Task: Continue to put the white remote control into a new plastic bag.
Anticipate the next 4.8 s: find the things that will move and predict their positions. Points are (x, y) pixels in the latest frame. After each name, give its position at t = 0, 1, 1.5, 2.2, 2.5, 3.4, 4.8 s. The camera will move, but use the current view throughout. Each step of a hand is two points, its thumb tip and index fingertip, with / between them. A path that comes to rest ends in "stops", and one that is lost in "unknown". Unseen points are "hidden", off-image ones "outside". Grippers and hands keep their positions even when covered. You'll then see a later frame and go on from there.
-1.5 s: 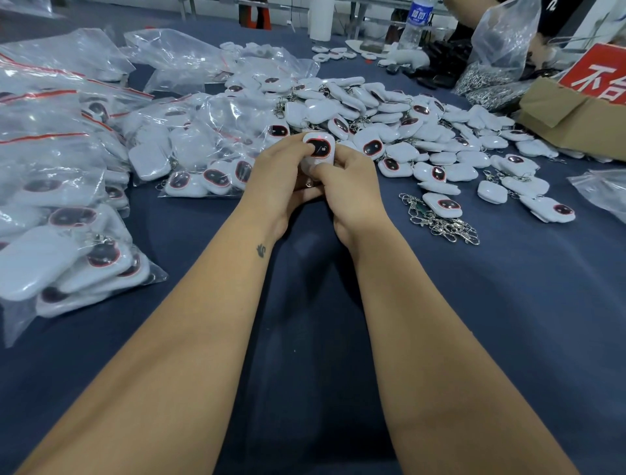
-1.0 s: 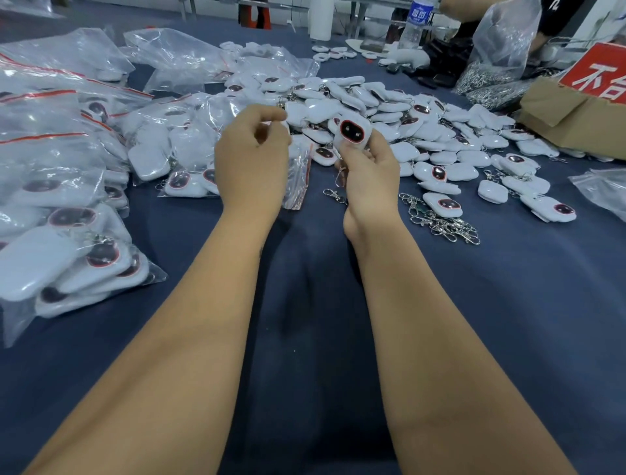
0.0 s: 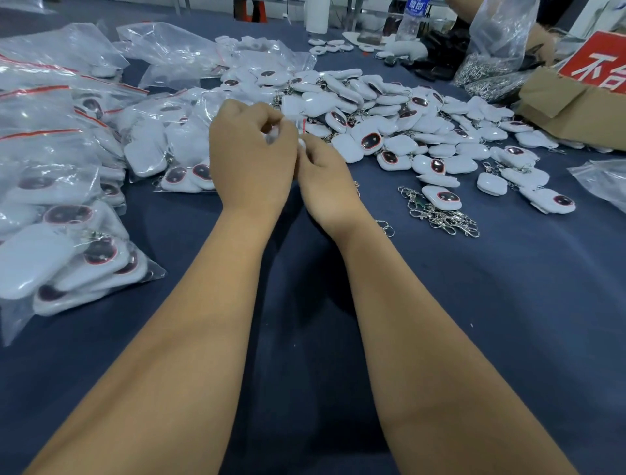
clear zip bag of white remotes: (201, 172) (201, 170) (218, 174) (209, 174) (208, 172) (208, 172) (201, 172)
white keychain remote control: (368, 138) (364, 138) (337, 131) (304, 145) (305, 139) (307, 143) (326, 134)
left hand: (279, 120)/(287, 123) (259, 163)/(266, 148) (294, 165)/(308, 153) (285, 152)/(290, 166) (289, 148)/(290, 167) (293, 151)/(296, 167) (282, 149)/(272, 118)
right hand: (294, 146)/(281, 162) (355, 158)/(376, 118) (344, 128)/(339, 142) (294, 161)/(298, 142) (308, 163)/(300, 130) (307, 147)/(301, 140) (327, 136)/(330, 130)

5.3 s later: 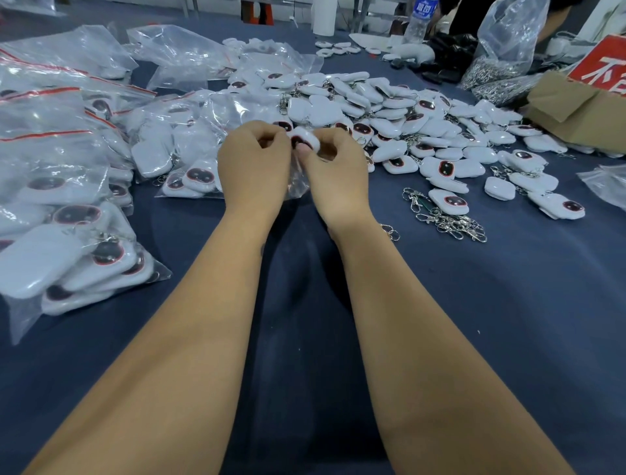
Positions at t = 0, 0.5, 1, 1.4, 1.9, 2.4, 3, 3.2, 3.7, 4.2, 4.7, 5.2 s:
clear zip bag of white remotes: (205, 174) (209, 174) (215, 174) (217, 174) (219, 174) (218, 174) (219, 174) (219, 174) (218, 174) (218, 175) (217, 175) (209, 174)
white keychain remote control: hidden (360, 160) (359, 155) (329, 156) (309, 146) (313, 138) (315, 143) (316, 144) (315, 144) (314, 145) (350, 121) (302, 140)
left hand: (278, 140)/(294, 136) (287, 137)/(301, 124) (284, 156)/(306, 151) (312, 167)/(321, 152) (311, 145)/(311, 173) (304, 133)/(302, 163) (306, 143)/(302, 170) (307, 141)/(304, 167) (309, 144)/(306, 164) (309, 141)/(309, 150) (300, 153)/(296, 137) (279, 128)/(291, 107)
right hand: (300, 145)/(301, 143) (295, 168)/(281, 181) (336, 177)/(345, 148) (347, 132)/(340, 136) (323, 153)/(312, 131) (314, 159)/(311, 137) (313, 168)/(304, 154) (317, 155)/(320, 153) (316, 152)/(316, 149) (316, 157)/(314, 148) (345, 131)/(351, 127) (303, 146)/(299, 141)

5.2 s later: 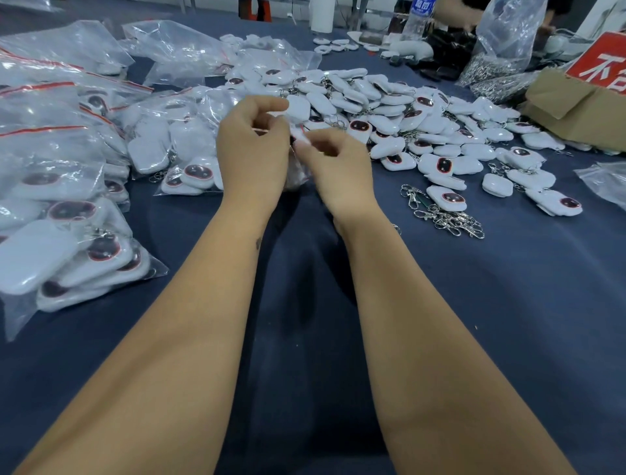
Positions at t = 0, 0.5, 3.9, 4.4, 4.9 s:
white keychain remote control: hidden (323, 159) (309, 139) (305, 140) (332, 131)
left hand: (276, 124)/(288, 102) (292, 145)/(315, 132) unknown
right hand: (300, 142)/(296, 138) (342, 159)/(324, 136) (311, 144)/(304, 138) (307, 155)/(302, 144) (335, 133)/(337, 132)

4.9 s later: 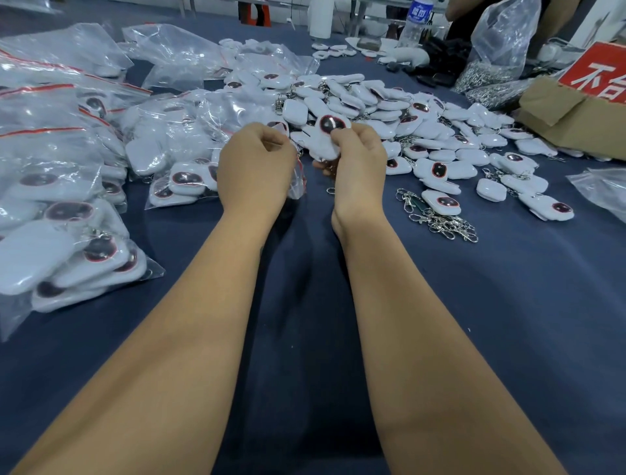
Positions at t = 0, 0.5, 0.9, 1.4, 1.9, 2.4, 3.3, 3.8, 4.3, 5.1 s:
white keychain remote control: (329, 135) (301, 138) hidden hidden hidden hidden hidden hidden hidden hidden
white keychain remote control: hidden hidden (350, 156) (350, 156) (341, 169) (317, 138) (311, 143) (313, 144) (313, 146) (342, 137)
left hand: (280, 142)/(287, 142) (265, 130)/(264, 107) (273, 124)/(282, 103) (260, 168)/(277, 148) (264, 158)/(272, 133) (308, 152)/(324, 128) (303, 154)/(316, 136) (310, 148)/(325, 130) (307, 149)/(321, 133) (264, 121)/(275, 104)
right hand: (331, 137)/(333, 136) (303, 145)/(310, 133) (283, 172)/(264, 154) (379, 170)/(382, 153) (340, 175)/(344, 159) (332, 142)/(317, 140) (306, 163)/(298, 162) (318, 148)/(309, 149) (318, 153)/(309, 153) (342, 146)/(347, 137)

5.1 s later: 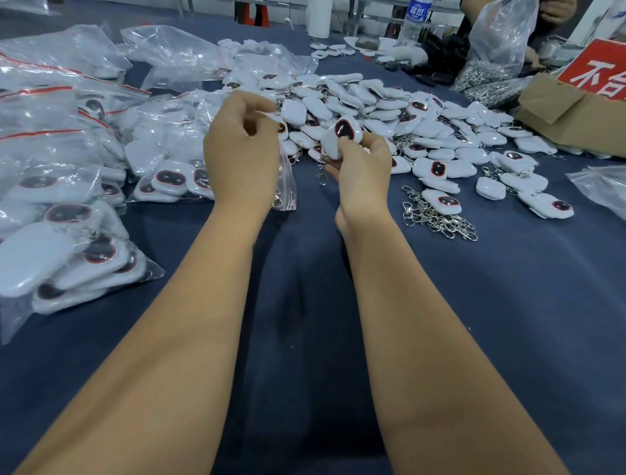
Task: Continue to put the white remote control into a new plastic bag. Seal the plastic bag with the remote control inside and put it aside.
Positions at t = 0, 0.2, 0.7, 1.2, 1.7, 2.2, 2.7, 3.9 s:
clear zip bag of white remotes: (201, 178) (197, 179) (191, 177) (212, 180) (311, 182) (298, 194) stops
white keychain remote control: (341, 136) (326, 135) (292, 142) (275, 186) hidden hidden hidden hidden
left hand: (262, 121)/(274, 104) (292, 166)/(265, 145) (257, 129)/(263, 133) (232, 144)/(231, 148) (254, 120)/(275, 134) (279, 119)/(310, 142) (276, 132)/(287, 135) (253, 132)/(262, 138)
right hand: (341, 145)/(346, 136) (325, 149)/(333, 133) (289, 153)/(299, 140) (278, 172)/(268, 171) (359, 131)/(367, 119) (321, 120)/(337, 122) (331, 134)/(329, 144) (330, 146)/(331, 142)

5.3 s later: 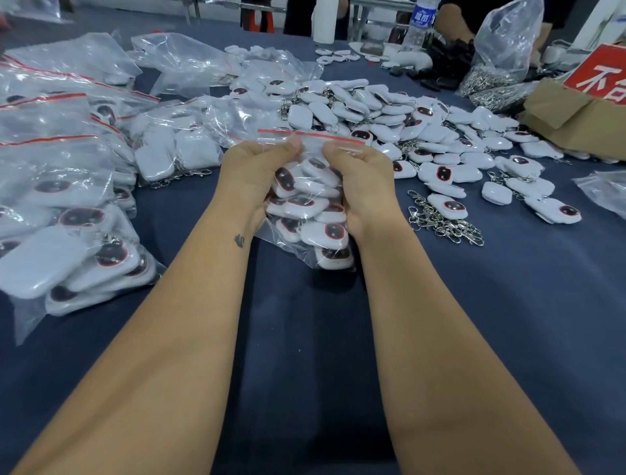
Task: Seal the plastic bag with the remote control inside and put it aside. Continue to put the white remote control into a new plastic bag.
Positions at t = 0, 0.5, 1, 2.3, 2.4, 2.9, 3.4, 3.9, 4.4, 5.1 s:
clear zip bag of white remotes: (309, 199) (310, 198) (308, 198) (311, 202) (310, 199) (303, 192) (318, 191) (170, 106) outside outside
empty clear plastic bag: (236, 119) (236, 119) (236, 119) (236, 119) (236, 119) (236, 119) (236, 119) (196, 99) (165, 83) (267, 115)
left hand: (301, 146)/(303, 155) (300, 148)/(303, 153) (292, 139)/(294, 140) (306, 148)/(307, 161) (303, 146)/(305, 158) (265, 126)/(286, 141) (290, 134)/(309, 144) (135, 44)/(139, 37) (88, 25)/outside (290, 136)/(278, 112)
right hand: (318, 153)/(317, 154) (312, 158)/(318, 153) (321, 147)/(313, 144) (318, 150)/(314, 151) (316, 147)/(318, 152) (325, 145)/(326, 163) (342, 140)/(340, 140) (160, 64)/(187, 108) (204, 141)/(214, 107) (305, 126)/(293, 146)

